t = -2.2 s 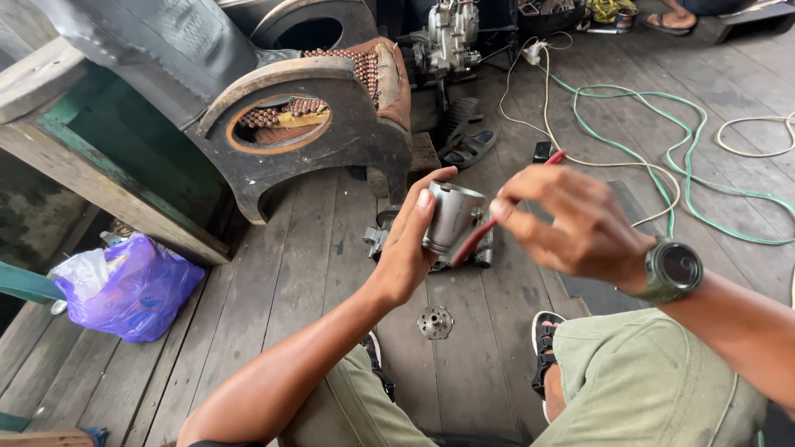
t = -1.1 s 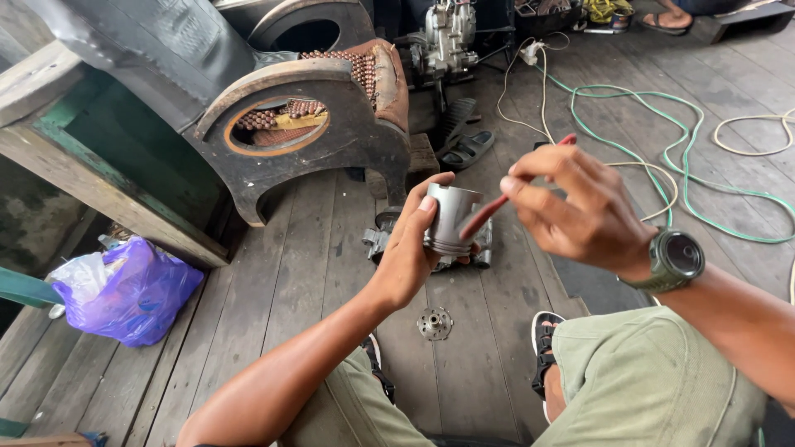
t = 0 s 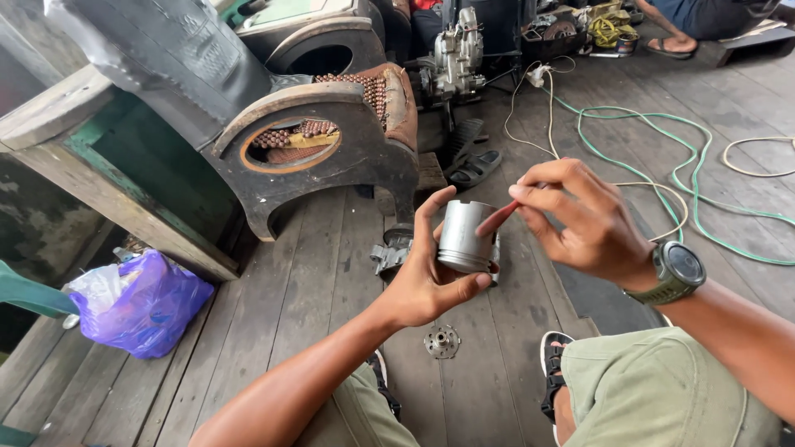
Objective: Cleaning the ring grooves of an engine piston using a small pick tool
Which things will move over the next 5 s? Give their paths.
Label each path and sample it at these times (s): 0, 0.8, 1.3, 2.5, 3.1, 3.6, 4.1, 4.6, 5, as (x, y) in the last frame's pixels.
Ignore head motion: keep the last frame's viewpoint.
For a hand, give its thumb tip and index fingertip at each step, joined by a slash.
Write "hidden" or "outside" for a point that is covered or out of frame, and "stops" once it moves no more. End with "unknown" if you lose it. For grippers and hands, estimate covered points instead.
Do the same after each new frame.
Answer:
red-handled cleaning tool: (524, 199) (527, 202) (522, 214) (530, 206) (534, 198) (525, 206) (519, 212) (522, 209) (513, 216)
left hand: (486, 280)/(453, 192) (490, 283)/(465, 187) (494, 286)/(464, 190) (492, 283)/(472, 210) (487, 273)/(466, 202) (488, 275)/(460, 196) (492, 283)/(462, 196) (493, 279)/(462, 198) (481, 270)/(458, 191)
right hand: (524, 204)/(517, 195) (526, 209)/(524, 201) (519, 229)/(513, 210) (529, 212)/(511, 198) (542, 199)/(508, 183) (529, 212)/(501, 193) (525, 218)/(494, 207) (526, 213)/(497, 196) (516, 219)/(488, 212)

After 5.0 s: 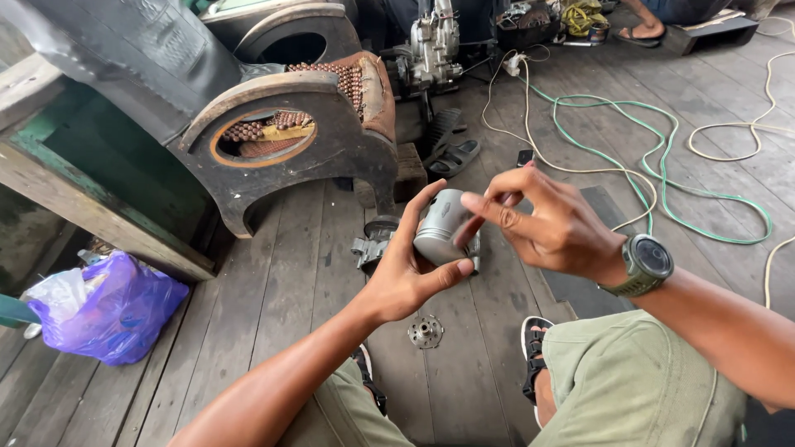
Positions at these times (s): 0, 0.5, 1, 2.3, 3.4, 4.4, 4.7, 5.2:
silver engine piston: (447, 228) (450, 232) (454, 232) (452, 234) (460, 236) stops
red-handled cleaning tool: (493, 206) (495, 206) (507, 194) (497, 212) (511, 186) (507, 205) stops
left hand: (463, 262)/(438, 182) (471, 269)/(444, 183) (471, 274)/(443, 190) (480, 275)/(452, 191) stops
right hand: (497, 209)/(469, 202) (502, 209)/(472, 201) (513, 198)/(488, 188) (503, 217)/(471, 211) (514, 194)/(485, 180) (509, 214)/(502, 209) (507, 214)/(502, 208) (508, 205)/(499, 209)

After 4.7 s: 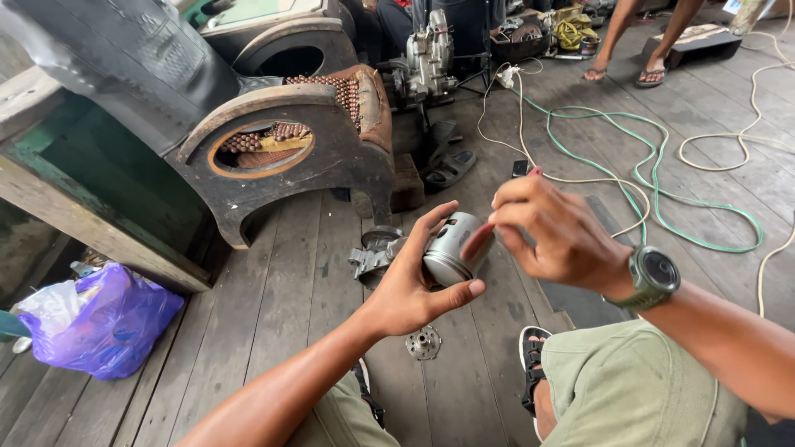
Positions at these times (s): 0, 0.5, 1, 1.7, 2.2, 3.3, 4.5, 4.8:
red-handled cleaning tool: (501, 214) (497, 213) (493, 228) (501, 209) (499, 210) (490, 231) (496, 217) (499, 218)
right hand: (501, 225)/(496, 219) (502, 216)/(494, 219) (497, 232)/(484, 236) (503, 216)/(493, 213) (502, 216)/(491, 217) (493, 239)/(483, 243) (499, 230)/(493, 224) (501, 227)/(501, 228)

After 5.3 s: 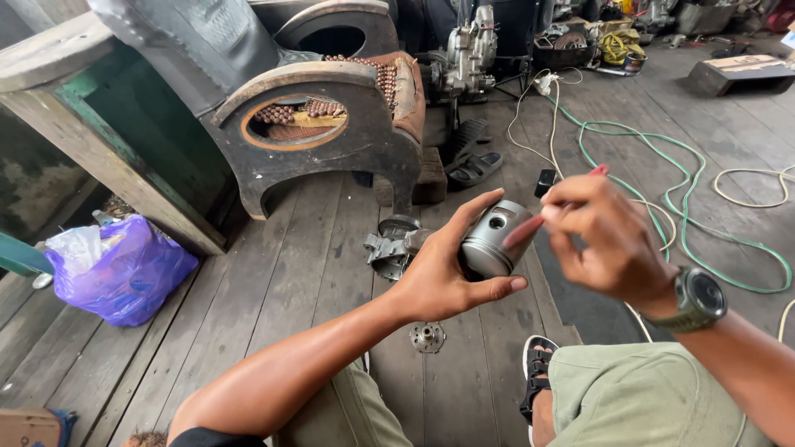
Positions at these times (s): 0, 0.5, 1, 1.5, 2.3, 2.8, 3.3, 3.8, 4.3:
left hand: (520, 286)/(501, 194) (521, 289)/(506, 197) (523, 291)/(506, 196) (519, 283)/(499, 190) (518, 280)/(497, 186) (516, 278)/(495, 186) (514, 278)/(490, 184) stops
right hand: (553, 224)/(552, 218) (555, 208)/(563, 201) (546, 227)/(559, 224) (548, 228)/(558, 224) (554, 215)/(566, 210) (544, 232)/(554, 228) (546, 230)/(555, 225) (554, 211)/(565, 204) (545, 230)/(549, 225)

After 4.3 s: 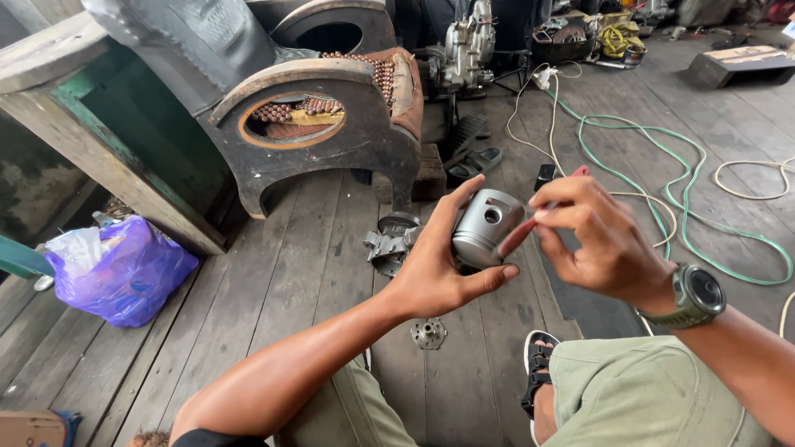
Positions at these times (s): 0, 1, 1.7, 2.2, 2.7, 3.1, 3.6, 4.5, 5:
red-handled cleaning tool: (543, 212) (546, 212) (559, 196) (542, 220) (556, 195) (547, 216) stops
left hand: (511, 273)/(481, 180) (516, 280)/(490, 188) (517, 282)/(493, 188) (516, 282)/(489, 189) (516, 283)/(491, 193) (519, 289)/(493, 194) (514, 285)/(492, 197) (511, 287)/(491, 190) (512, 282)/(491, 185)
right hand: (541, 224)/(545, 220) (546, 223)/(551, 224) (555, 209)/(567, 207) (543, 235)/(548, 233) (552, 205)/(558, 201) (547, 228)/(553, 224) (547, 218)/(555, 217) (543, 231)/(550, 224) (536, 222)/(531, 211)

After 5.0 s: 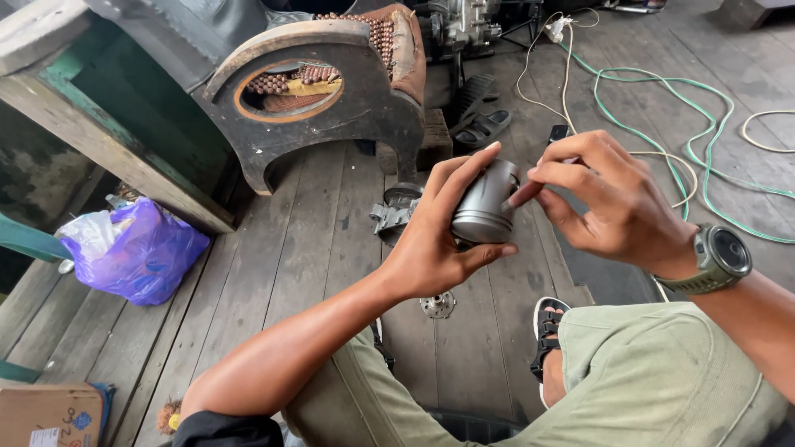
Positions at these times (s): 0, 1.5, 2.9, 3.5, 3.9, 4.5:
silver engine piston: (486, 202) (478, 200) stops
red-handled cleaning tool: (550, 175) (548, 178) (530, 198) stops
left hand: (515, 252)/(491, 149) (507, 241)/(470, 140) (494, 231)/(455, 132) (500, 232)/(465, 143) (501, 235)/(469, 148) (502, 235)/(470, 149)
right hand: (541, 188)/(535, 175) (537, 202)/(534, 192) (525, 208)/(519, 196) stops

